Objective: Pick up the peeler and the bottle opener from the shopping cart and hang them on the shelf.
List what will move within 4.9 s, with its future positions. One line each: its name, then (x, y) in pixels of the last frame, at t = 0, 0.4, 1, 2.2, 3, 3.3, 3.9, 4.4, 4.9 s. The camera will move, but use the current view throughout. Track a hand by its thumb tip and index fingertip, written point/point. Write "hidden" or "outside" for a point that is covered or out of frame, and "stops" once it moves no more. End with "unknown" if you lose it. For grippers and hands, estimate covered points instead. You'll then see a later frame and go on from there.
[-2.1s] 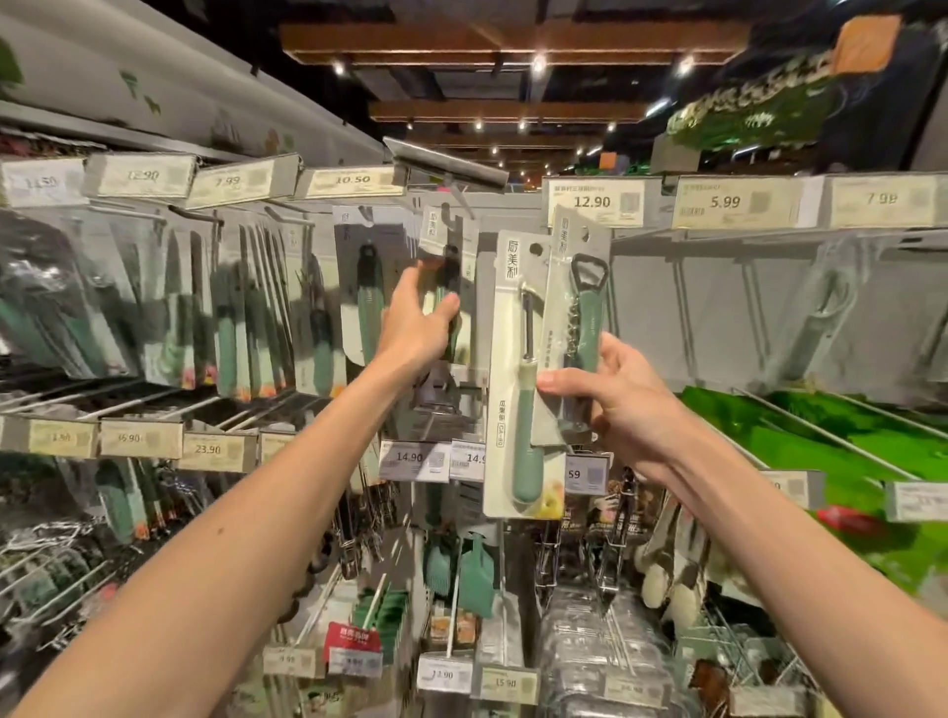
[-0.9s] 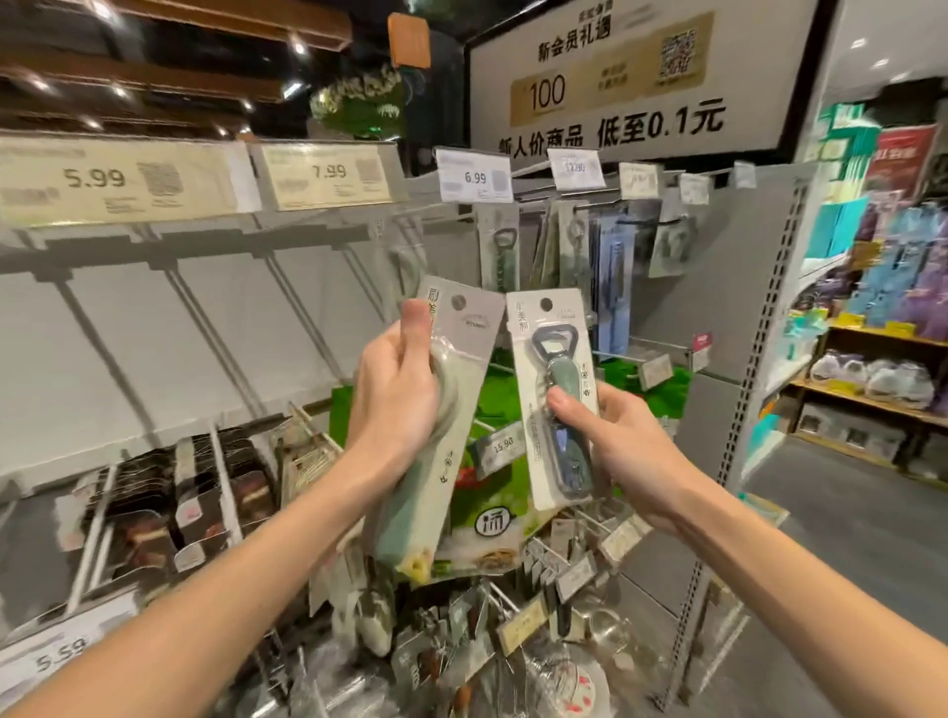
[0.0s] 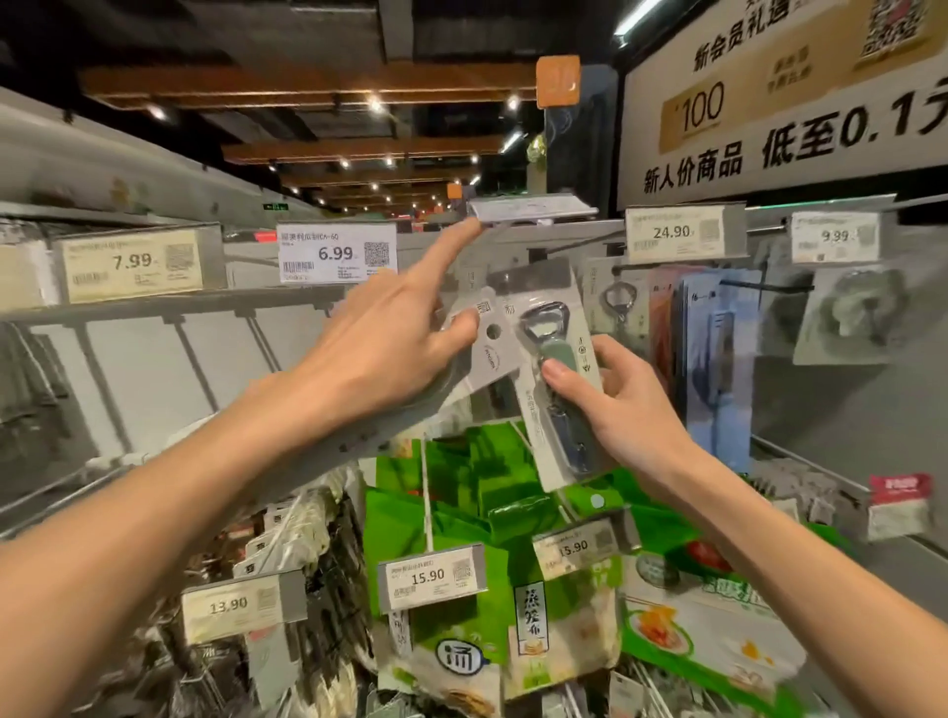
packaged green peeler: (400, 415) (405, 373) (397, 381) (390, 416) (386, 383) (377, 382) (237, 465) hidden hidden
packaged green bottle opener: (555, 378) (543, 360) (515, 343) (498, 342) (498, 342) (498, 342) hidden hidden hidden
white 12.90 price tag holder: (530, 209) (526, 168) (522, 169) (532, 223) (532, 223) (532, 223) hidden hidden hidden
white 6.99 price tag holder: (336, 253) (336, 253) (336, 253) (330, 200) (349, 246) (349, 246) hidden hidden hidden
left hand: (482, 305)/(485, 203) (480, 270)/(490, 138) (497, 285)/(491, 149) (365, 310)/(292, 188) (375, 365)/(361, 320) (359, 375)/(353, 335) outside unknown
right hand: (545, 365)/(548, 354) (527, 335)/(532, 332) (496, 335)/(520, 327) (362, 392)/(404, 298) (371, 394)/(402, 300) (389, 392)/(409, 317) outside unknown

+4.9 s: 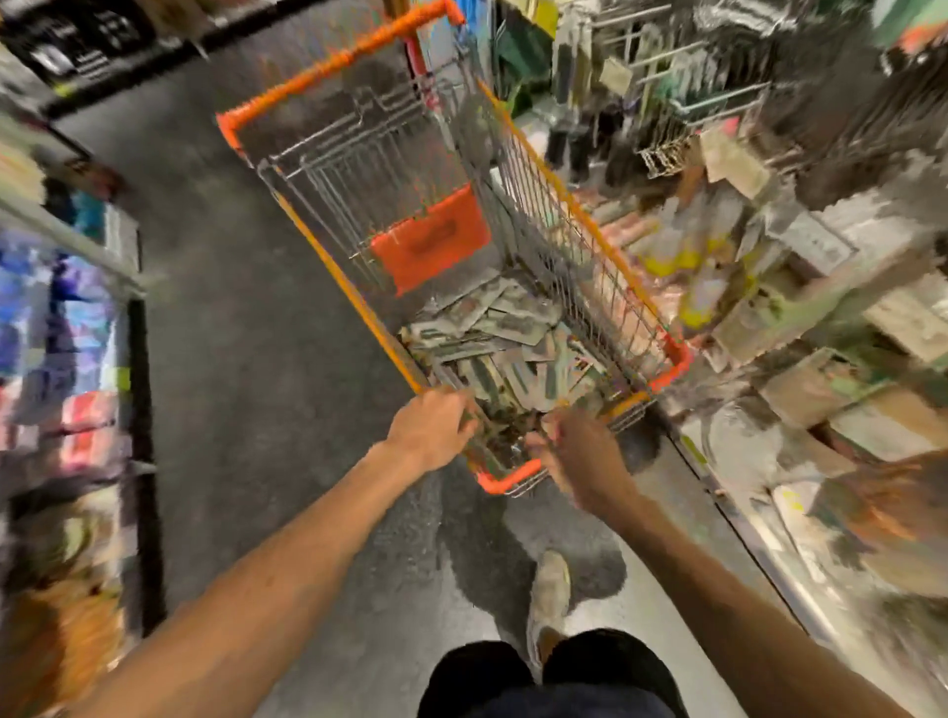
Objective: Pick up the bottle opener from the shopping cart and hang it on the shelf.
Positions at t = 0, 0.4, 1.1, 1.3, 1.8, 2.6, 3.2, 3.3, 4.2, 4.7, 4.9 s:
packaged silver wing corkscrew: hidden hidden (474, 280) (474, 288) (483, 301) (482, 279) (482, 343) (513, 408) hidden hidden hidden
packaged silver wing corkscrew: hidden hidden hidden hidden (505, 317) (498, 283) (478, 401) (492, 478) hidden hidden hidden
packaged silver wing corkscrew: hidden hidden hidden hidden (527, 315) (521, 286) (546, 410) (578, 514) hidden hidden hidden
left hand: (475, 417)/(467, 405) (460, 333)/(458, 328) (464, 288)/(462, 285) (477, 294)/(461, 295) (496, 300)/(472, 308) (491, 273)/(489, 287) (483, 365)/(502, 356) (509, 442)/(539, 427) unknown
right hand: (529, 439)/(543, 427) (501, 334)/(516, 338) (521, 304)/(530, 301) (513, 305)/(533, 305) (510, 311)/(532, 321) (502, 287)/(505, 290) (502, 405)/(527, 401) (511, 493)/(565, 483) unknown

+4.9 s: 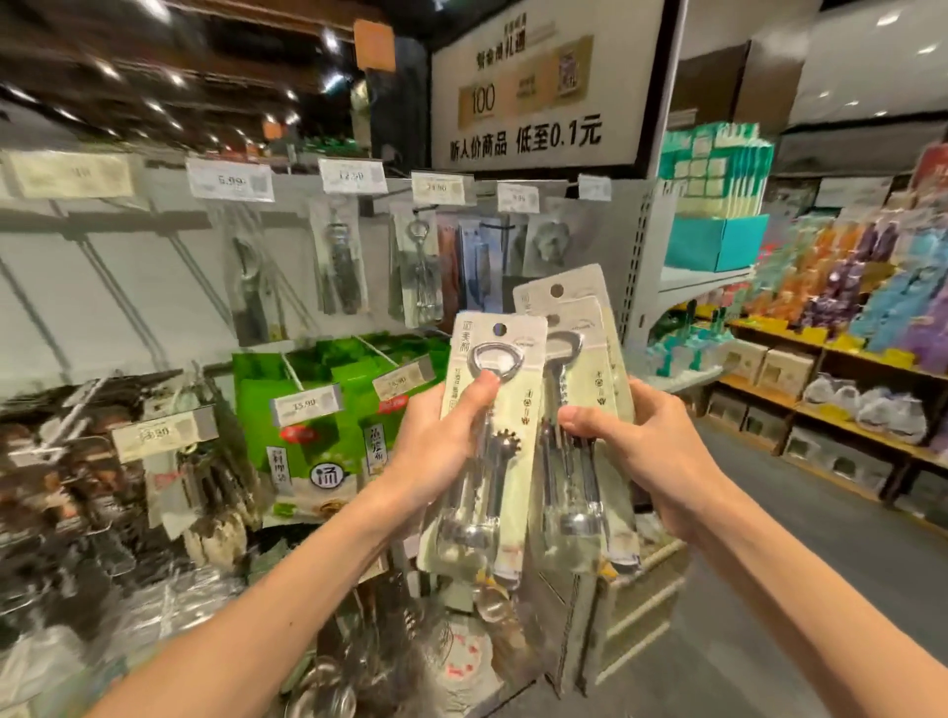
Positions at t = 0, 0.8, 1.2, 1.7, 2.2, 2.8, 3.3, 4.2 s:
packaged silver wing corkscrew: (483, 447) (456, 333) (444, 309) (447, 282) (436, 269) (439, 257) (438, 233) (438, 233)
packaged silver wing corkscrew: (575, 437) (514, 311) (508, 292) (517, 282) (508, 281) (504, 284) (479, 305) (402, 305)
packaged silver wing corkscrew: (604, 385) (529, 280) (523, 266) (535, 258) (527, 256) (521, 257) (497, 275) (481, 287)
cream 24.90 price tag holder: (441, 189) (441, 189) (441, 189) (447, 178) (442, 158) (442, 158) (444, 188) (444, 188)
left hand: (493, 373)/(511, 382) (457, 283)/(458, 284) (439, 255)/(437, 261) (441, 217)/(422, 177) (425, 210)/(418, 156) (426, 219)/(416, 162) (456, 254)/(441, 263) (415, 228)/(418, 248)
right hand: (563, 418)/(568, 379) (505, 297)/(505, 281) (504, 284)/(503, 265) (515, 278)/(512, 258) (507, 278)/(504, 258) (502, 281)/(499, 261) (479, 302)/(473, 282) (486, 274)/(476, 288)

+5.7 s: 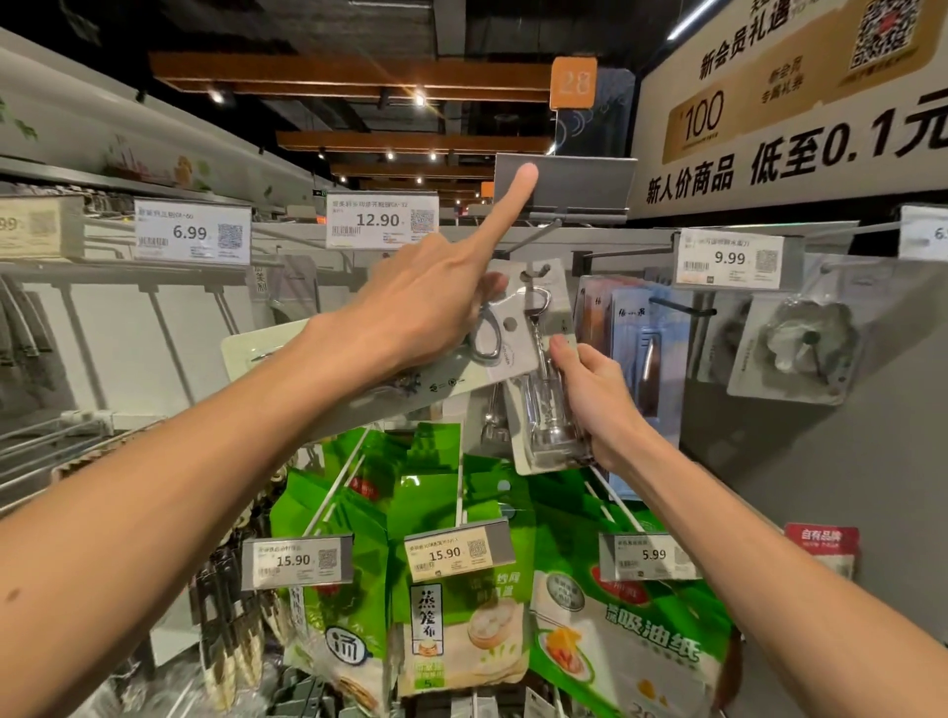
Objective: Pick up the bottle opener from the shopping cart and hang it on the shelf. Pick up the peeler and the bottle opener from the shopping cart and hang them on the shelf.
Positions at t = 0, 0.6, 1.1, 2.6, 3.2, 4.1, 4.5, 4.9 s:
packaged silver wing corkscrew: (400, 378) (498, 411) (553, 384) (549, 346) stops
packaged silver wing corkscrew: (545, 370) (554, 336) hidden hidden hidden hidden hidden hidden
cream 24.90 price tag holder: (563, 188) (563, 185) (564, 184) (551, 241) stops
left hand: (501, 275)/(514, 152) (518, 259)/(505, 160) (521, 262)/(502, 177) (395, 576)/(321, 614) unknown
right hand: (553, 338)/(536, 358) (490, 412)/(566, 336) (529, 386)/(592, 298) (466, 677)/(509, 685) unknown

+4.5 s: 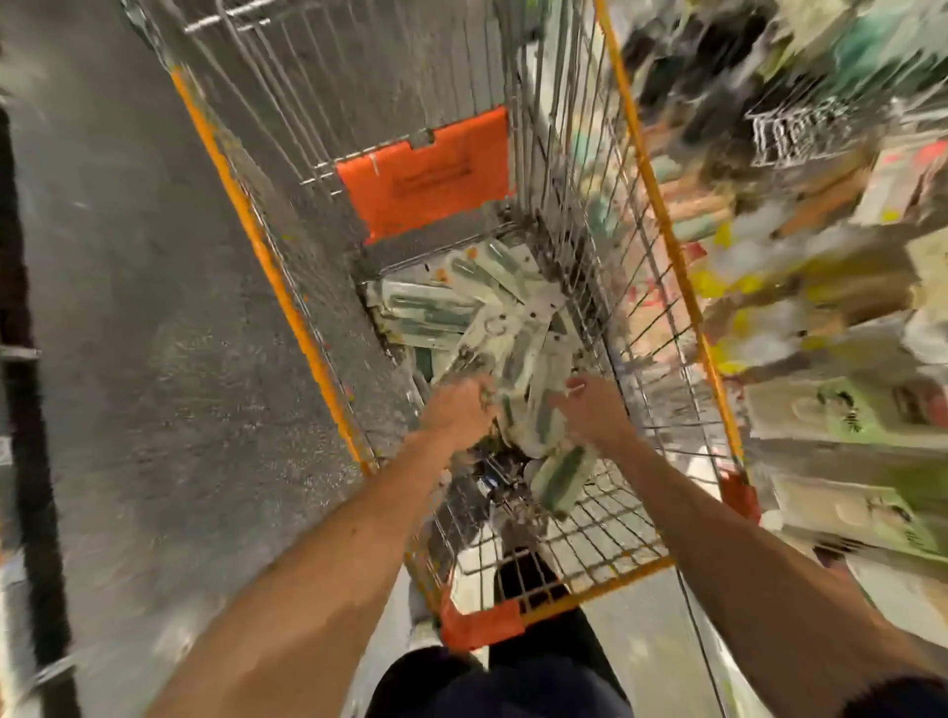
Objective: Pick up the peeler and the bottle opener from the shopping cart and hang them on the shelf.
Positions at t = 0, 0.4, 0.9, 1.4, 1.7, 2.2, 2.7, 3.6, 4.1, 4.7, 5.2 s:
packaged silver wing corkscrew: (481, 343) (481, 343) (467, 336) (477, 353) (488, 366) (432, 433) outside hidden hidden hidden hidden
packaged green bottle opener: (521, 343) (521, 343) (521, 317) (545, 339) (546, 362) (506, 428) outside hidden hidden hidden hidden
packaged green peeler: hidden (533, 401) (511, 381) (531, 399) (540, 433) (490, 561) outside hidden hidden hidden hidden
left hand: (492, 401)/(488, 384) (495, 359)/(470, 335) (489, 344)/(449, 335) (494, 358)/(460, 339) (506, 375)/(475, 351) (468, 448)/(445, 410) outside unknown
right hand: (540, 395)/(563, 389) (523, 347)/(562, 357) (506, 301)/(532, 336) (522, 338)/(548, 339) (526, 358)/(542, 360) (484, 426)/(492, 408) outside unknown

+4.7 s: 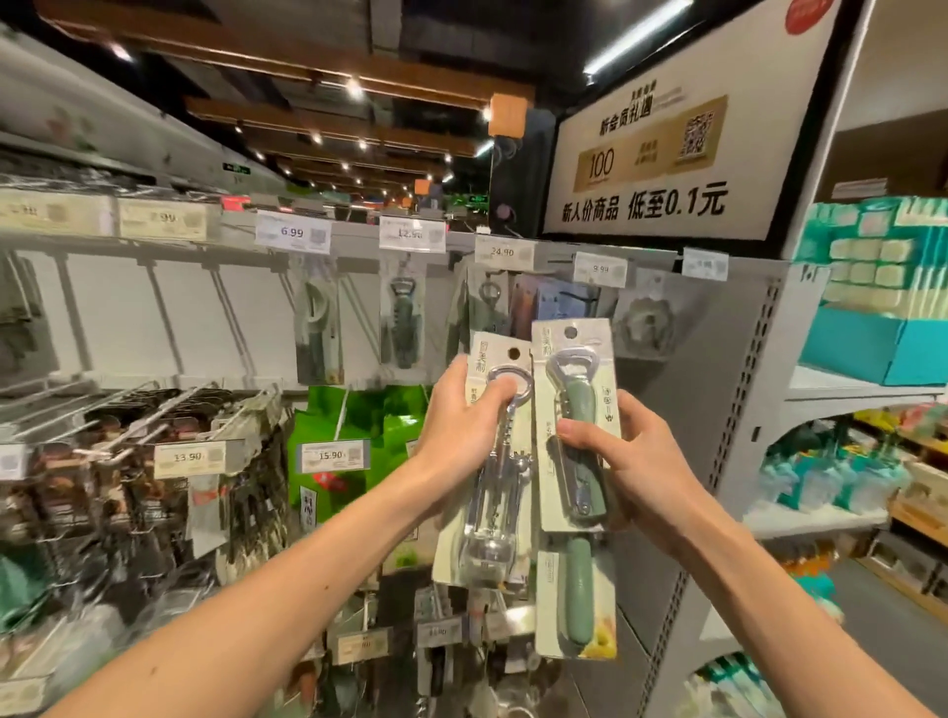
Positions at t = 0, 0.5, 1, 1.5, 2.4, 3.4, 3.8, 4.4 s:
packaged silver wing corkscrew: (489, 462) (498, 378) (515, 333) (501, 332) (527, 299) stops
packaged green bottle opener: (578, 425) (564, 361) (570, 351) (559, 341) (543, 361) (409, 342) (399, 311) (410, 307)
packaged green peeler: (576, 560) (572, 449) (583, 428) (573, 418) (566, 444) (500, 413) (494, 398) (484, 387)
white 12.90 price tag holder: (413, 234) (413, 234) (413, 234) (413, 234) (413, 234) (413, 234) (415, 205) (412, 202)
cream 24.90 price tag holder: (507, 253) (507, 253) (514, 226) (509, 221) (504, 254) stops
left hand: (518, 375)/(508, 362) (496, 320)/(490, 292) (502, 277)/(502, 224) (493, 284)/(495, 223) (515, 326)/(509, 343) (408, 276)/(393, 254) (408, 254)/(392, 204) (414, 276)/(378, 209)
right hand: (557, 427)/(566, 400) (549, 363)/(553, 344) (554, 355)/(558, 334) (546, 348)/(546, 328) (531, 375)/(527, 349) (480, 367)/(479, 345) (474, 351)/(475, 331) (465, 339)/(468, 319)

